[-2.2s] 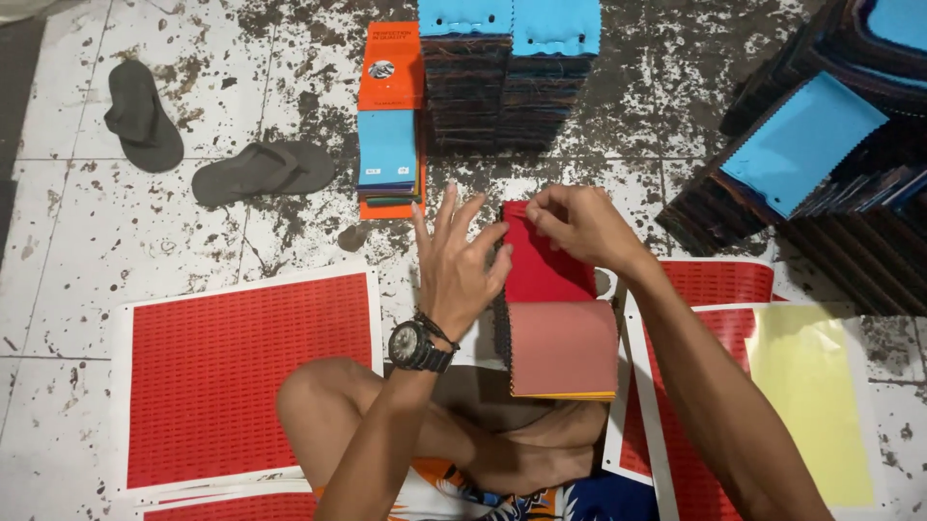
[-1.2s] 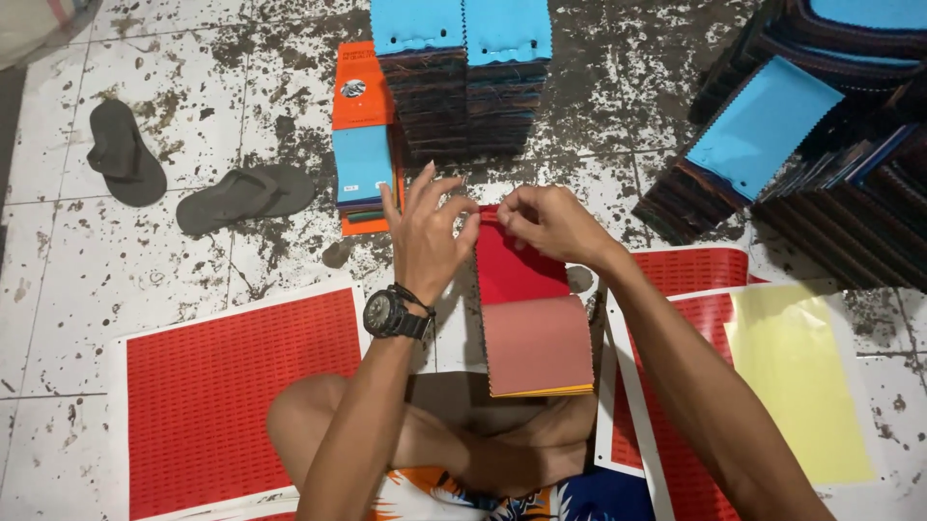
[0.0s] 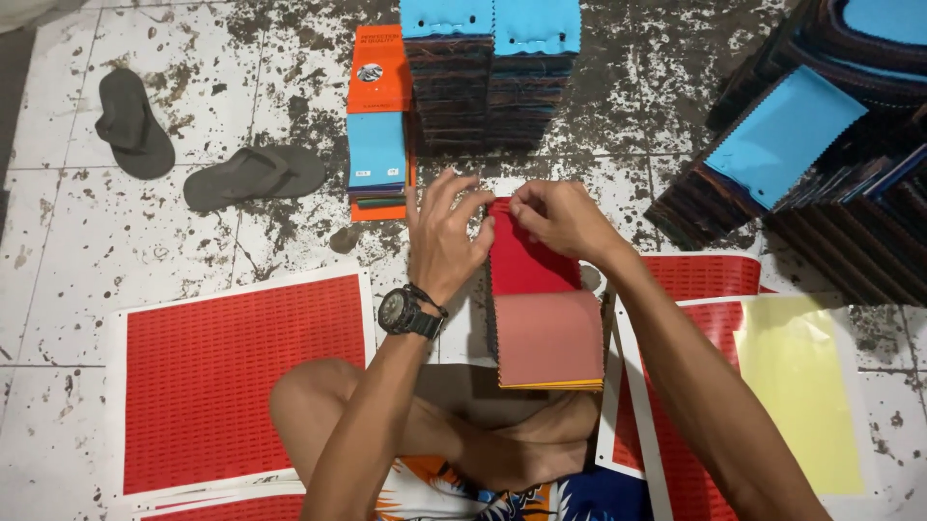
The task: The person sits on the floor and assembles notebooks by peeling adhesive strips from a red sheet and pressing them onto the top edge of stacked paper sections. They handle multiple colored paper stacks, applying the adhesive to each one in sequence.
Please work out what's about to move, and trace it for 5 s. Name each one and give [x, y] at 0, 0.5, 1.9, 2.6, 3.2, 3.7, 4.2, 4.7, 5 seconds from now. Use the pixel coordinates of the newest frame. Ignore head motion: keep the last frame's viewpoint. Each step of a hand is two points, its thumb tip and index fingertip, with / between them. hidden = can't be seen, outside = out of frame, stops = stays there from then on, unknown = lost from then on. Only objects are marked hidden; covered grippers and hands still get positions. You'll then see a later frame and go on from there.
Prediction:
small red sticker: hidden hidden hidden hidden [456, 169] [495, 199] [500, 205] [506, 204] hidden
left hand: [485, 219]/[490, 200] [487, 217]/[487, 206] [483, 216]/[482, 198] [484, 233]/[494, 214] [461, 216]/[474, 189] [470, 227]/[473, 173] [460, 224]/[476, 193] [480, 223]/[497, 213] [453, 225]/[476, 192]
right hand: [514, 215]/[513, 218] [512, 215]/[509, 213] [519, 216]/[523, 214] [516, 215]/[512, 216] [515, 199]/[523, 207] [520, 210]/[509, 192] [509, 213]/[506, 212] [526, 211]/[529, 195] [524, 201]/[528, 205]

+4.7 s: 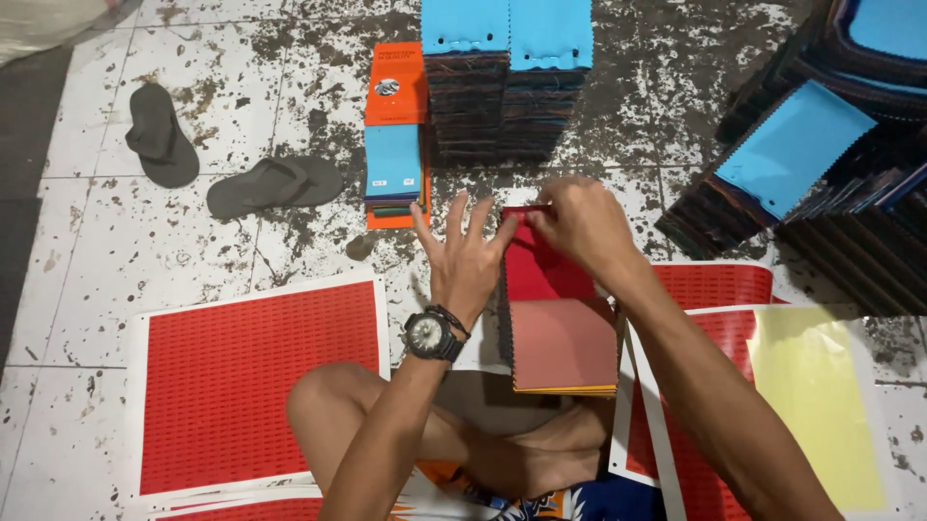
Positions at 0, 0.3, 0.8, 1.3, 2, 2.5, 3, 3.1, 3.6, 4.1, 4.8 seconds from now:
small red sticker: hidden hidden hidden hidden hidden [483, 213] [516, 229] [516, 225] [520, 216] hidden hidden
left hand: [495, 233]/[512, 223] [469, 234]/[492, 203] [482, 233]/[493, 182] [478, 230]/[499, 199] [491, 237]/[512, 226] [464, 223]/[478, 187] [480, 228]/[493, 190] [474, 228]/[494, 194] [494, 237]/[514, 225] [488, 203]/[501, 189] [483, 218]/[489, 206]
right hand: [540, 221]/[542, 206] [538, 212]/[542, 215] [527, 238]/[519, 229] [525, 226]/[521, 229] [535, 227]/[536, 214] [532, 231]/[543, 239] [527, 239]/[522, 236] [527, 232]/[524, 232] [538, 225]/[544, 209] [538, 250]/[539, 248] [525, 225]/[524, 225]

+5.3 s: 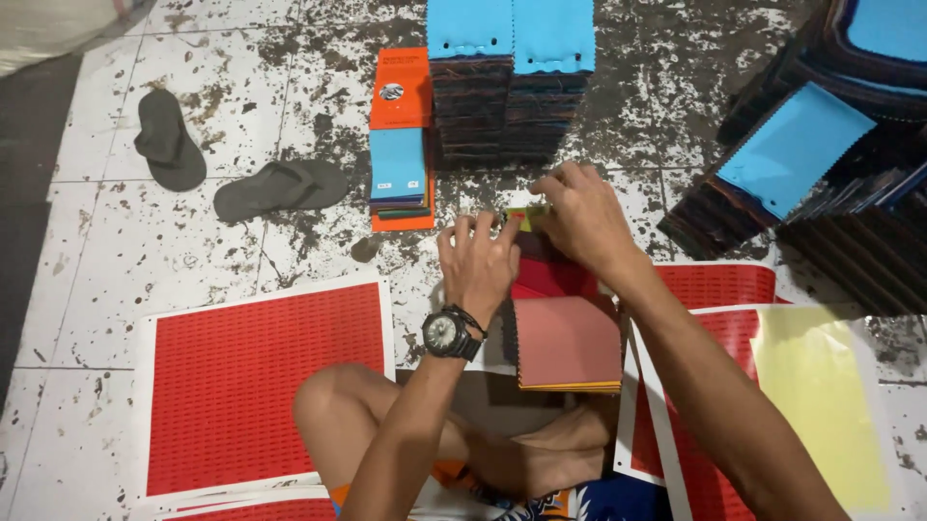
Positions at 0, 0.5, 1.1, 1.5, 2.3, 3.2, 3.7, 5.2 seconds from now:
red sticker sheet with exposed yellow backing: [763, 414] [763, 414] [763, 414] [763, 414] [763, 414] [787, 426] [791, 425] [815, 432]
left hand: [510, 245]/[514, 223] [492, 224]/[509, 207] [501, 237]/[518, 224] [497, 257]/[515, 224] [597, 337]/[602, 337] [739, 388]/[752, 341] [745, 392]/[754, 343] [794, 382]/[782, 378]
right hand: [541, 219]/[535, 192] [548, 245]/[548, 250] [541, 259]/[532, 225] [568, 272]/[527, 215] [733, 335]/[733, 318] [753, 354]/[761, 352] [760, 354]/[763, 356] [800, 376]/[782, 370]

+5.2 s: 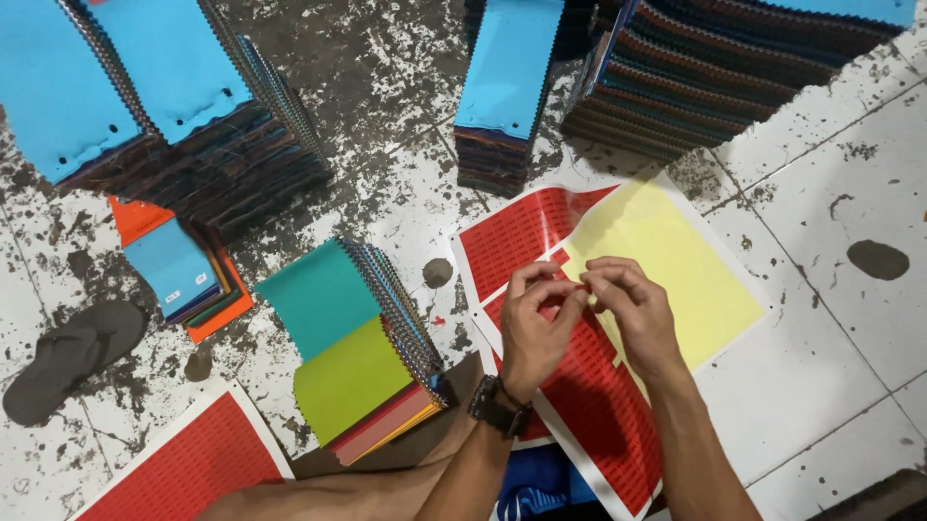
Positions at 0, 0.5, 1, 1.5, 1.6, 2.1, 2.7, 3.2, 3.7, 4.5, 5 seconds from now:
left hand: [583, 292]/[578, 290] [570, 305]/[566, 307] [564, 295]/[543, 246] [554, 255]/[516, 197] [555, 254]/[520, 197] [549, 244]/[520, 200] [554, 265]/[515, 209] [565, 272]/[498, 221] [286, 400]/[324, 368] [247, 329]/[234, 301] [270, 325]/[247, 292]
right hand: [593, 279]/[584, 276] [584, 286]/[584, 289] [588, 266]/[577, 268] [561, 262]/[573, 250] [563, 259]/[569, 254] [577, 261]/[578, 260] [556, 257]/[562, 245] [581, 265]/[570, 254] [425, 287]/[399, 252] [283, 295]/[285, 291] [281, 298]/[288, 294]

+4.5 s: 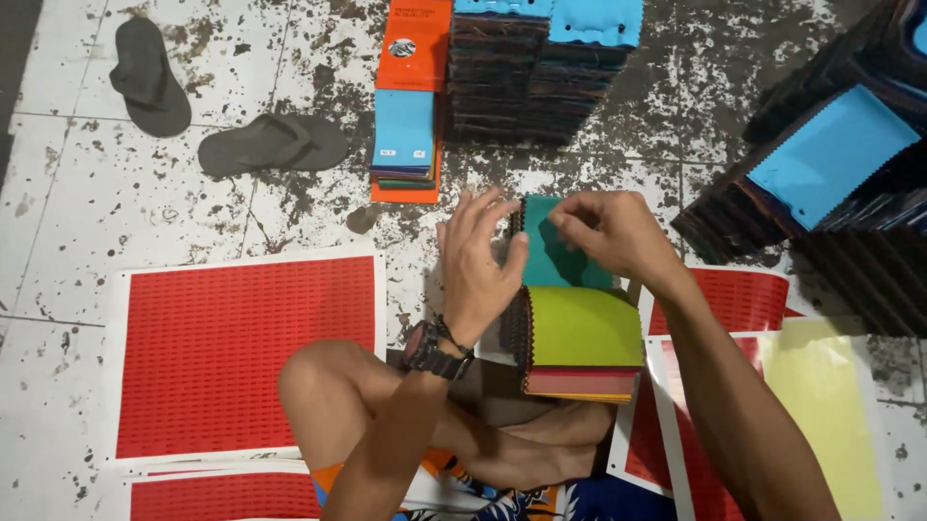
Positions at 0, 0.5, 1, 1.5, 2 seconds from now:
small red sticker: [555, 220] [538, 218] [541, 205] hidden hidden
left hand: [521, 234]/[514, 204] [525, 242]/[521, 202] [517, 236]/[531, 214] [509, 231]/[524, 216] [501, 226]/[517, 172]
right hand: [557, 226]/[553, 223] [549, 227]/[546, 226] [553, 219]/[552, 214] [555, 211]/[556, 200] [550, 231]/[545, 218]

